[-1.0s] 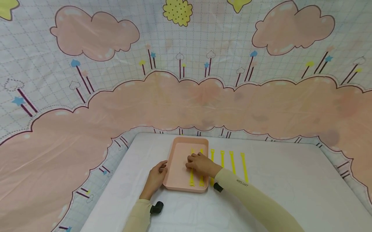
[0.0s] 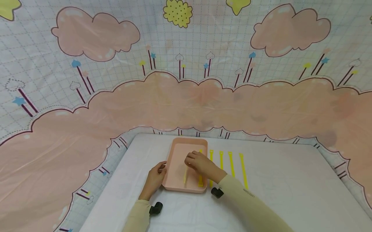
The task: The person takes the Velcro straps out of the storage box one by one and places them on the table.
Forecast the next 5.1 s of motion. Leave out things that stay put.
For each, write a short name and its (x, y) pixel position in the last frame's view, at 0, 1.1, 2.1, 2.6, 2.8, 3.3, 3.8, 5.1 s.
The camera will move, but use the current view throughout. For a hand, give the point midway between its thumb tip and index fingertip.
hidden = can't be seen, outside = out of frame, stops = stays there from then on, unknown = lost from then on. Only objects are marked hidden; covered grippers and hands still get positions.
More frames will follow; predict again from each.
yellow Velcro strap: (187, 168) (191, 157) (200, 159) (209, 159) (212, 160) (222, 161) (232, 164) (254, 169)
right hand: (184, 165) (186, 154) (196, 152) (204, 152) (208, 153) (218, 155) (228, 158) (250, 162)

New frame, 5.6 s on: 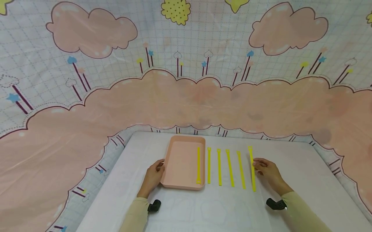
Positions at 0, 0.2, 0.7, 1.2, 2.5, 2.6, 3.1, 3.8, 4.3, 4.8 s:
right hand: (249, 162) (248, 162) (247, 162) (247, 164) (241, 164) (240, 165) (231, 168) (218, 169) (210, 167) (205, 161)

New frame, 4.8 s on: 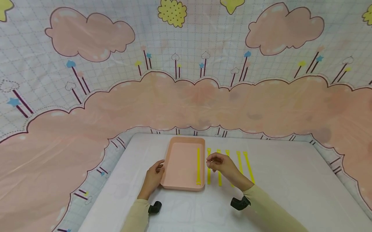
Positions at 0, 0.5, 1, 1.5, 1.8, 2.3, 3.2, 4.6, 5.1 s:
right hand: (203, 163) (195, 162) (191, 165) (189, 167) (188, 168) (188, 167) (187, 168) stops

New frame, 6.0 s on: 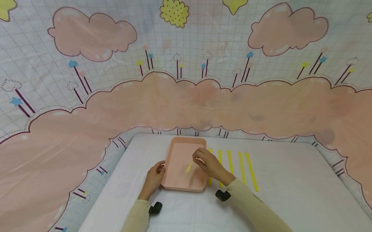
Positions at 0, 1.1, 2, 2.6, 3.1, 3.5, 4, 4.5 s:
yellow Velcro strap: (195, 160) (199, 162) (213, 157) (224, 160) (232, 162) (240, 163) (250, 166) (259, 169)
right hand: (190, 161) (195, 156) (210, 151) (221, 153) (230, 155) (237, 156) (248, 158) (256, 161)

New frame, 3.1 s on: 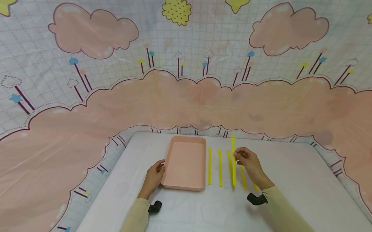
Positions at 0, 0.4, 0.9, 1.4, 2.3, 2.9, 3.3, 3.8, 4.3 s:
yellow Velcro strap: (234, 160) (241, 161) (251, 164) (260, 167) (264, 168) (262, 169) stops
right hand: (230, 153) (238, 154) (248, 157) (255, 160) (259, 160) (257, 163) stops

